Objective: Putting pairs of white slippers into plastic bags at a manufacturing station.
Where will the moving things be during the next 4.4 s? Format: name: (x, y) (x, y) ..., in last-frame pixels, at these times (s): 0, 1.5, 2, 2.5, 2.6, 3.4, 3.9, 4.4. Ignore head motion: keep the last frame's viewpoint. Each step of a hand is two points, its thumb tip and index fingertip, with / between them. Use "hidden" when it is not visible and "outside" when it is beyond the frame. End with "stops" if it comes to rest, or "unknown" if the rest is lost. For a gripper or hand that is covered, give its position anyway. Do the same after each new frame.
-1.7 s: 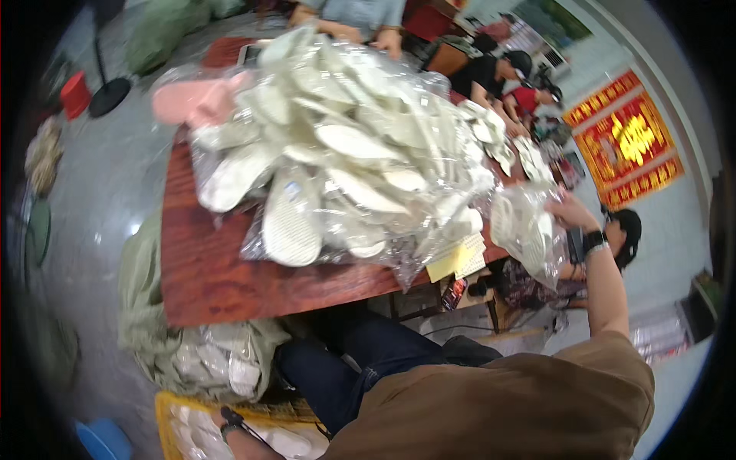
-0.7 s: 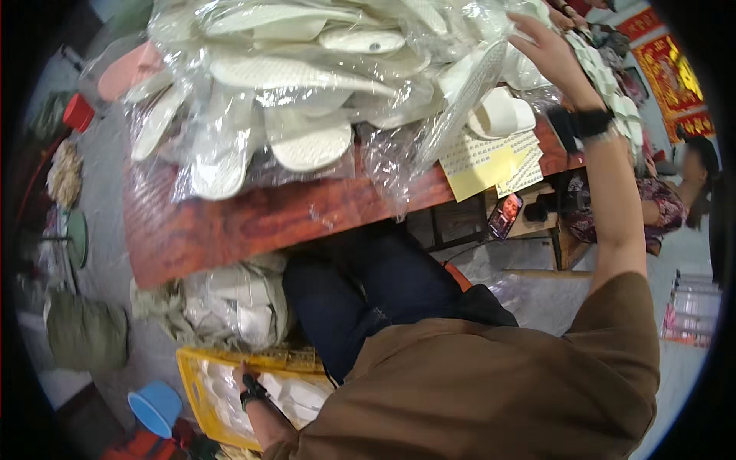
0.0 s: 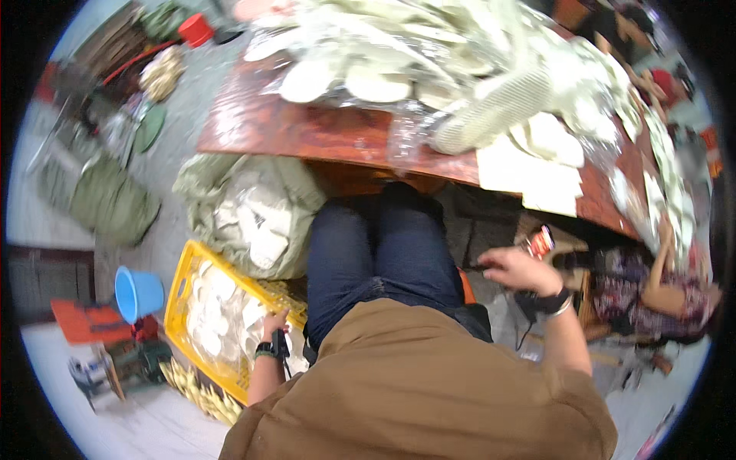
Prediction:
left hand: (286, 310)/(277, 314) (308, 314)/(304, 324) (328, 223)/(322, 231) (324, 203)/(318, 210) (320, 206)/(314, 212) (312, 207)/(318, 193) (324, 148)/(337, 137) (339, 139)/(348, 130)
right hand: (488, 275)/(482, 261) (465, 315)/(461, 312) (493, 304)/(490, 296) (511, 278)/(507, 269) (506, 278)/(503, 269) (476, 307)/(474, 291) (470, 315)/(472, 300) (485, 298)/(492, 285)

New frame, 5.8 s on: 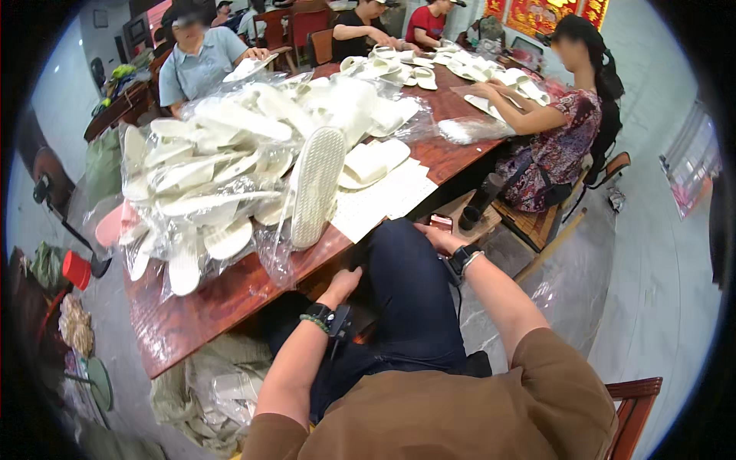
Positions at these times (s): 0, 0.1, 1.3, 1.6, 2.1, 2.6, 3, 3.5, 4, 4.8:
left hand: (362, 266)/(353, 279) (327, 276)/(322, 288) (334, 336)/(331, 324) (266, 347)/(264, 339) (259, 348)/(253, 339) (256, 343)/(251, 334) (256, 356)/(250, 349) (283, 408)/(274, 391) (217, 312)/(210, 288) (197, 271)/(211, 227)
right hand: (419, 224)/(407, 225) (363, 243)/(358, 240) (414, 310)/(405, 303) (430, 266)/(419, 256) (295, 301)/(291, 291) (276, 293)/(273, 283) (291, 337)/(285, 332) (337, 347)/(317, 343) (287, 208)/(252, 183) (337, 204)/(318, 196)

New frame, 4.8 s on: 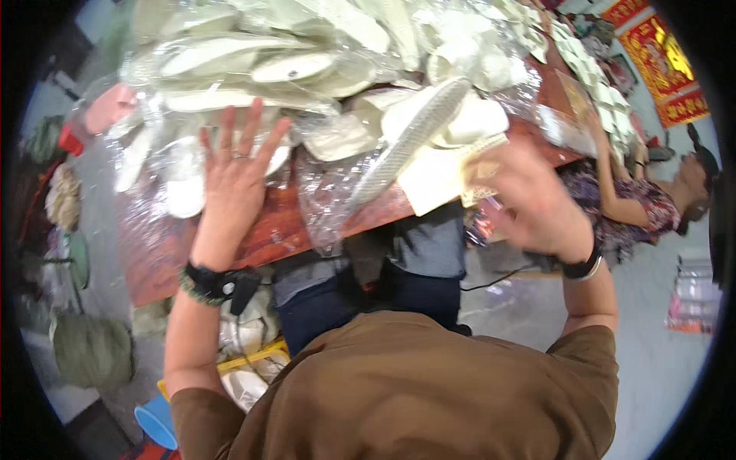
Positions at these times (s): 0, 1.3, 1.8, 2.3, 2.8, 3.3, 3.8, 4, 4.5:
clear plastic bag: (348, 184) (348, 184) (348, 184) (348, 184) (348, 184) (348, 184) (348, 184) (371, 153) (369, 150)
left hand: (242, 167)/(287, 120) (280, 246)/(305, 226) (274, 255)/(294, 244) (270, 283)/(289, 272) (267, 280)/(283, 270) (275, 284)/(288, 266) (341, 244)/(329, 196) (392, 210)/(358, 138) (370, 187)/(362, 159)
right hand: (487, 201)/(476, 183) (452, 406)/(442, 417) (560, 381)/(554, 386) (577, 395)/(569, 404) (598, 444)/(596, 447) (529, 350)/(535, 338) (476, 152)/(478, 124) (465, 132)/(483, 102) (418, 197)/(416, 179)

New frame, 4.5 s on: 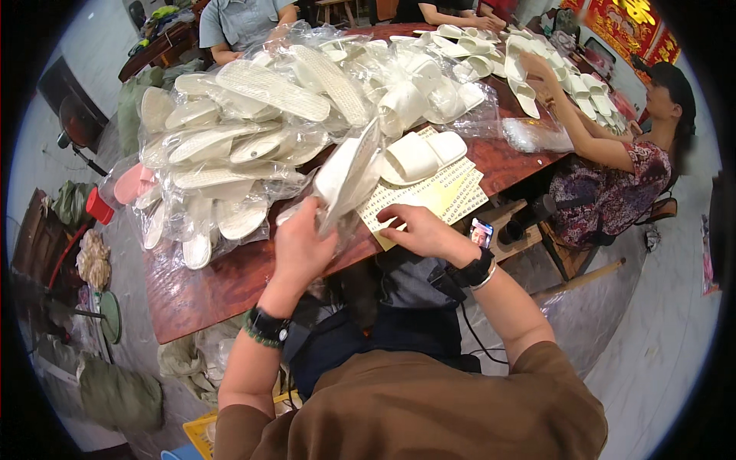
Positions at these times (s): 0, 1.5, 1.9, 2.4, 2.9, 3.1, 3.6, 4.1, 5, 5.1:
pair of white slippers: (345, 178) (328, 239) (344, 242) (337, 240) (344, 243) (343, 244) (346, 242) (349, 247) (367, 272) (385, 276)
clear plastic bag: (333, 201) (340, 249) (349, 252) (347, 261) (359, 267) (359, 265) (372, 274) (359, 250) (358, 248) (337, 240)
left hand: (333, 230)/(321, 208) (321, 295)/(295, 270) (344, 297)/(329, 273) (316, 274)/(299, 242) (332, 227)/(333, 192) (339, 230)/(346, 197) (323, 212)/(325, 187) (307, 207)/(315, 187) (308, 228)/(303, 225) (288, 220)/(285, 222)
right hand: (382, 232)/(381, 218) (353, 205)/(367, 176) (367, 192)/(377, 158) (393, 295)/(396, 288) (404, 308)/(399, 305) (420, 290)/(410, 289) (422, 287)/(403, 278) (342, 254)/(345, 215) (379, 284)/(354, 253) (398, 289)/(373, 260)

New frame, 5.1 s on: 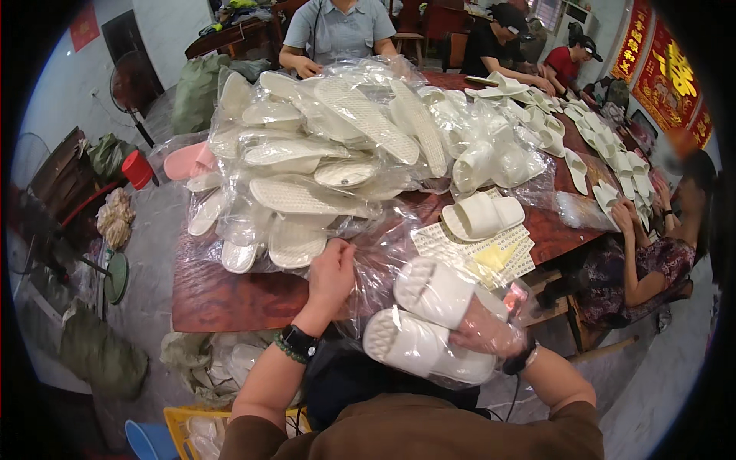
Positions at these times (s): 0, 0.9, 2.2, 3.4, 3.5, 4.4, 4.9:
pair of white slippers: (435, 323) (425, 291) (389, 278) (384, 285) stops
clear plastic bag: (403, 282) (372, 265) (418, 330) stops
small size sticker: hidden hidden (495, 254) (495, 254) (495, 254) (477, 252) (474, 253)
left hand: (355, 250)/(350, 251) (342, 245)/(335, 246) (382, 278)/(395, 246) (361, 276)/(382, 252) stops
right hand: (443, 338)/(429, 307) (439, 299)/(421, 269) (413, 341)/(406, 310) (480, 256)/(482, 253) (475, 257)/(476, 255) stops

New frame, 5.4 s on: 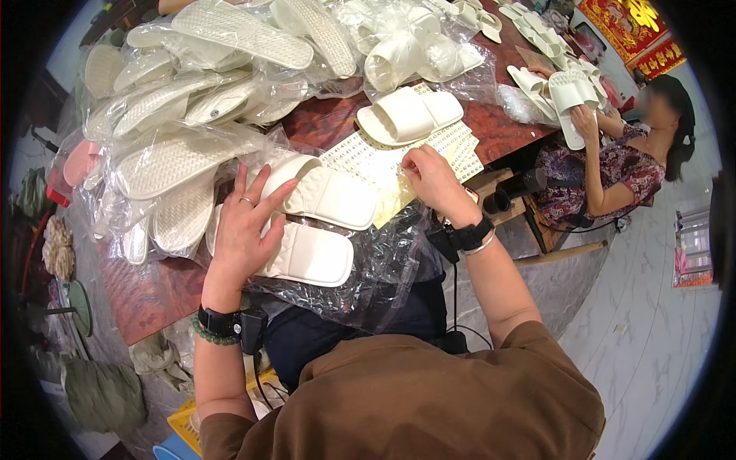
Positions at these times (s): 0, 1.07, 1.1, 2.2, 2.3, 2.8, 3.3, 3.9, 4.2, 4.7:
pair of white slippers: (304, 222) (304, 222) (304, 222) (304, 222) (304, 222) (282, 222) (297, 229) (496, 132) (517, 25) (485, 15)
small size sticker: (404, 168) (352, 193) (345, 196) (332, 190) (332, 190) hidden hidden hidden hidden hidden
right hand: (409, 170)/(409, 167) (367, 187)/(364, 182) (362, 190)/(360, 185) (326, 178)/(324, 174) (327, 172)/(326, 166) (291, 224)/(293, 200) (295, 232)/(301, 213) (499, 115)/(496, 104) (530, 23)/(539, 38) (430, 30)/(438, 26)

